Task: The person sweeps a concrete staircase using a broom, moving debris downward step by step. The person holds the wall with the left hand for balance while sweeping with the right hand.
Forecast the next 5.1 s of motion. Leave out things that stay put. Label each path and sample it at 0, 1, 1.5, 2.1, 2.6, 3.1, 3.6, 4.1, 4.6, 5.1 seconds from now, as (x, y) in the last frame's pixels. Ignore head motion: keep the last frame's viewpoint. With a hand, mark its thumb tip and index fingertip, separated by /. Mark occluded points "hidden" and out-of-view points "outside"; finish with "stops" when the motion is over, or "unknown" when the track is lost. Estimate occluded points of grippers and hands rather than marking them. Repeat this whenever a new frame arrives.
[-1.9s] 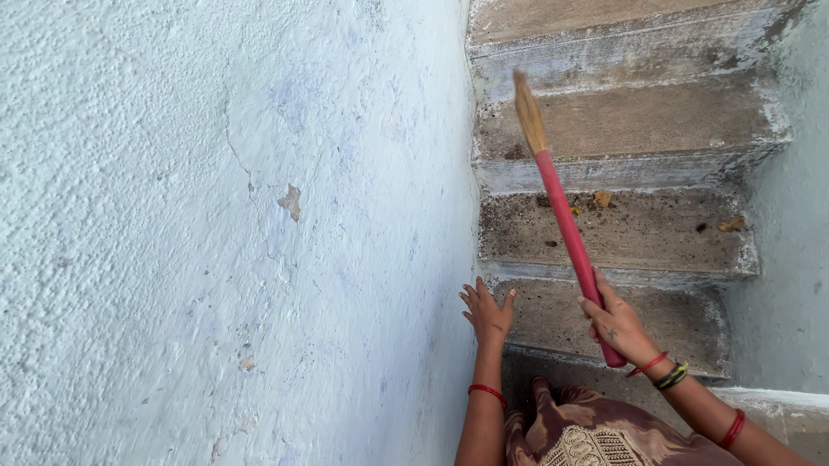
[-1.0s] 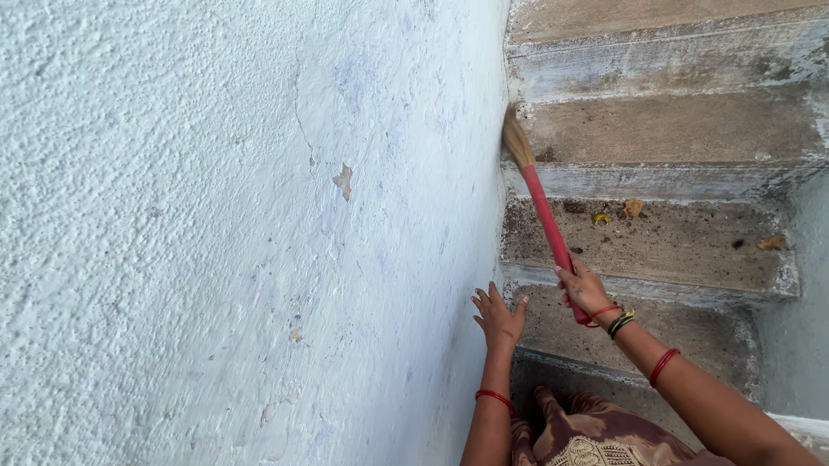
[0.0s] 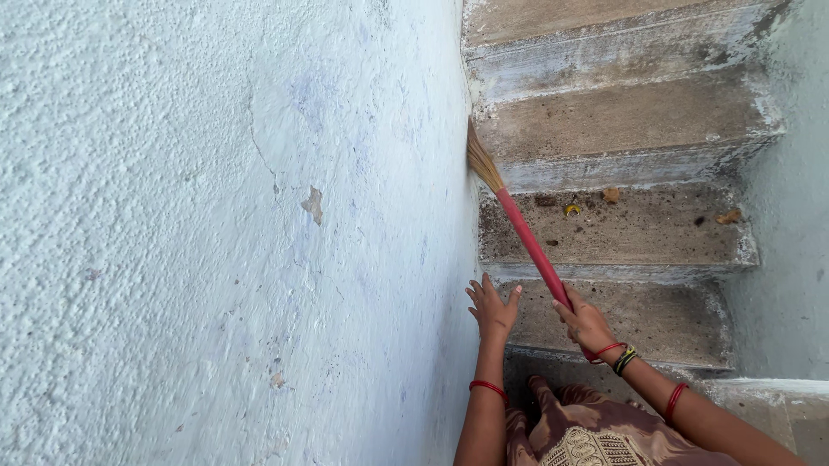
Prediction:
straw broom with red handle: (528, 238) (523, 208) (544, 198) (527, 182) (456, 130) (455, 124) (493, 166) (628, 156) (532, 79) (509, 89)
left hand: (521, 289)/(482, 275) (520, 281)/(482, 267) (512, 281)/(477, 268) (513, 285)/(482, 272) (499, 296)/(478, 269) (498, 294)/(476, 273) (509, 292)/(475, 277) (511, 287)/(476, 274) (516, 293)/(482, 280) (514, 259)/(480, 248)
right hand: (555, 304)/(563, 283) (538, 265)/(546, 251) (523, 262)/(537, 254) (525, 240)/(526, 243) (492, 251)/(478, 259) (486, 247)/(480, 261) (512, 247)/(511, 260) (601, 222)/(596, 237) (551, 120)/(552, 135) (539, 131)/(538, 143)

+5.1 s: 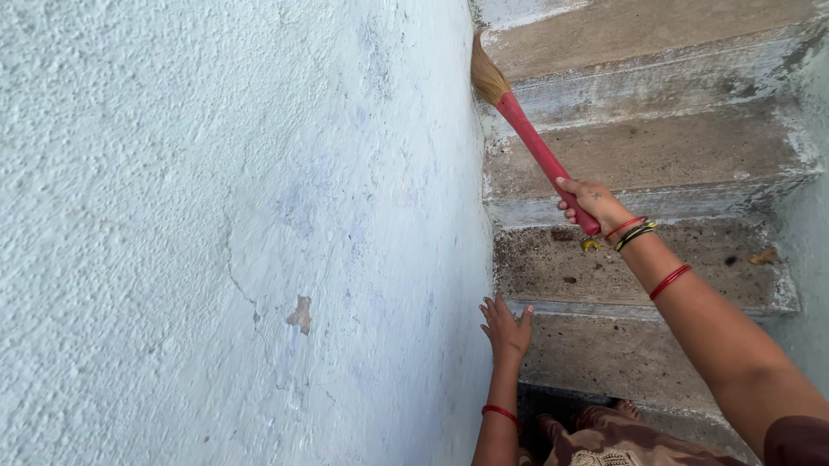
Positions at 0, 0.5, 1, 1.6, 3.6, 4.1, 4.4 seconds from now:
straw broom with red handle: (528, 135) (771, 89) (607, 240) (611, 262) (591, 314) (671, 286) (576, 281)
left hand: (532, 308)/(496, 293) (556, 302)/(522, 283) (572, 297)/(539, 274) (545, 312)/(521, 293) outside (564, 310)/(545, 293) (550, 309)/(530, 297)
right hand: (559, 180)/(559, 190) (766, 144)/(754, 157) (610, 330)/(612, 326) (611, 332)/(617, 318) (591, 390)/(608, 366) (651, 350)/(650, 340) (594, 347)/(602, 320)

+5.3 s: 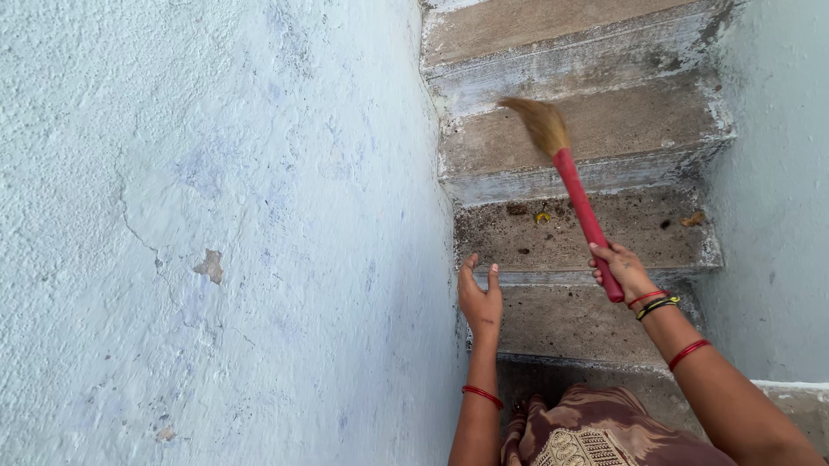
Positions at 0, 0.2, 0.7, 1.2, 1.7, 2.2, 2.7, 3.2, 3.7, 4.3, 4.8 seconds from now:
straw broom with red handle: (576, 194) (647, 188) (587, 241) (625, 264) (642, 222) (693, 211) (719, 213) (700, 215) (687, 230) (730, 251) (737, 272)
left hand: (495, 266)/(475, 257) (494, 265)/(475, 255) (521, 256)/(503, 244) (515, 258)/(496, 248) (524, 264)/(505, 250) (539, 266)/(519, 252) (551, 264)/(531, 249) (568, 263)/(548, 248) (577, 262)/(556, 249) (584, 266)/(562, 252) (607, 267)/(582, 252)
right hand: (593, 247)/(593, 244) (652, 237)/(653, 236) (598, 299)/(602, 288) (615, 324)/(627, 310) (637, 283)/(651, 270) (688, 274)/(706, 260) (703, 289)/(731, 265) (707, 298)/(729, 267) (700, 305)/(719, 268) (720, 338)/(747, 304) (726, 361)/(750, 331)

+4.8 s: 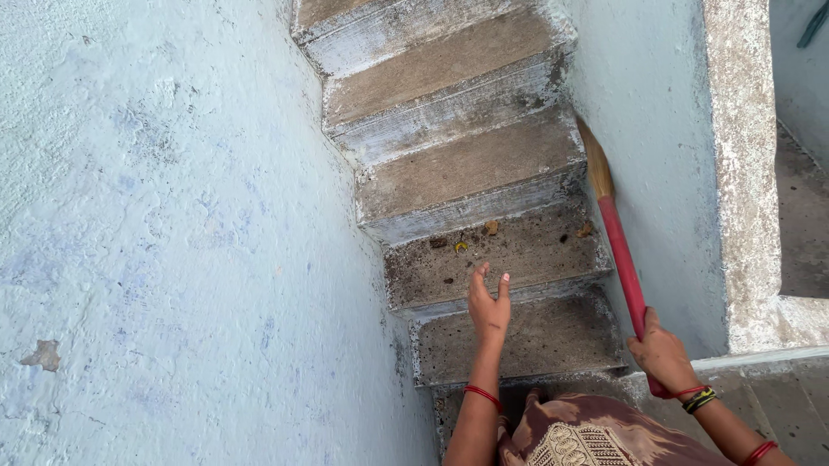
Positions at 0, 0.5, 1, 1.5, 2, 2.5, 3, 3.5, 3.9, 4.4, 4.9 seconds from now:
straw broom with red handle: (623, 256) (610, 265) (605, 278) (660, 145) (651, 157) (624, 218) (537, 195) (598, 202) (473, 221) (591, 219) (507, 261)
left hand: (507, 274)/(486, 264) (519, 280)/(498, 270) (520, 284)/(499, 274) (512, 290)/(490, 280) (503, 292)/(481, 284) (493, 294)/(473, 286) (481, 299)/(461, 292) (461, 295)/(443, 288) (437, 295)/(421, 288) (423, 303)/(407, 297) (420, 298)/(404, 292)
right hand: (630, 339)/(645, 307) (643, 337)/(652, 307) (651, 339)/(651, 304) (665, 269)/(694, 229) (657, 269)/(679, 239) (633, 284)/(644, 265) (558, 261)/(570, 228) (610, 271)/(625, 248) (497, 271)/(501, 239) (599, 286)/(620, 261) (563, 331)/(566, 289)

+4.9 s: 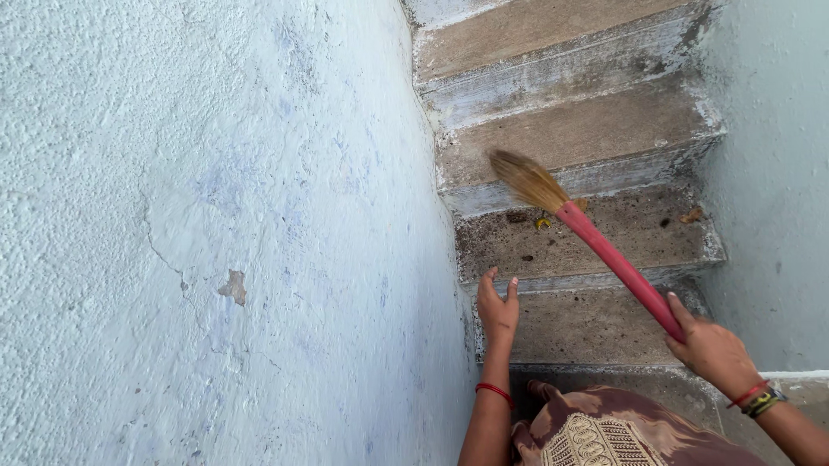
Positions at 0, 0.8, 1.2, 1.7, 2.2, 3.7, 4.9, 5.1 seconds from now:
straw broom with red handle: (610, 254) (593, 274) (681, 189) (552, 236) (680, 194) (556, 244) (490, 245) (556, 292)
left hand: (514, 281)/(493, 271) (513, 279)/(492, 271) (511, 281)/(491, 273) (504, 282)/(482, 275) (502, 283)/(481, 277) (514, 287)/(492, 280) (480, 322)/(459, 322) (479, 320)/(459, 319)
right hand: (671, 338)/(679, 294) (656, 338)/(651, 290) (674, 258)/(701, 234) (599, 282)/(587, 244) (667, 267)/(694, 252) (609, 293)/(604, 270) (605, 329)/(611, 346) (619, 340)/(630, 362)

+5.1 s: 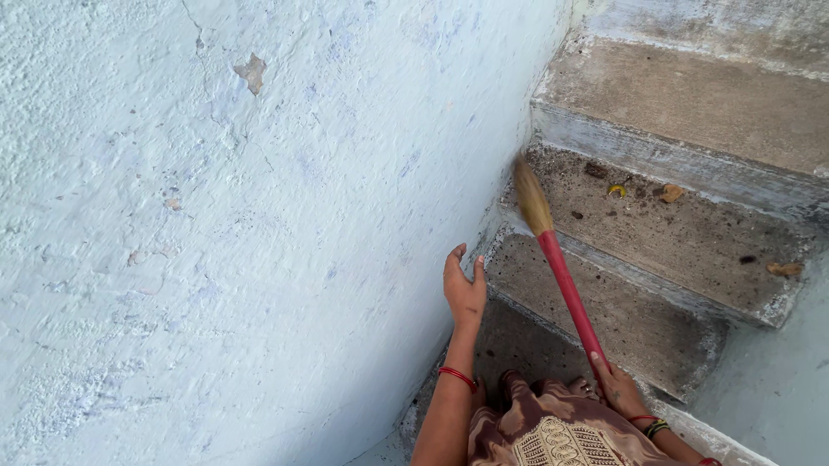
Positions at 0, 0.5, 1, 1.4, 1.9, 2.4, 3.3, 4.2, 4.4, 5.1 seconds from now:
straw broom with red handle: (565, 280) (558, 285) (546, 273) (535, 269) (531, 264) (519, 272) (556, 279) (524, 311) (535, 296) (512, 252)
left hand: (479, 257)/(462, 247) (468, 264)/(453, 252) (463, 278)/(451, 262) (448, 283)/(438, 267) (444, 290)/(435, 273) (444, 293)/(436, 276) (450, 294)/(442, 278) stops
right hand: (592, 349)/(590, 374) (568, 338)/(566, 360) (532, 324)/(534, 344) (518, 317)/(527, 320) (505, 310)/(512, 314) (502, 323)/(513, 321) (524, 317)/(533, 316) (508, 365)/(525, 356) (508, 356)/(528, 346) (509, 304)/(521, 295)

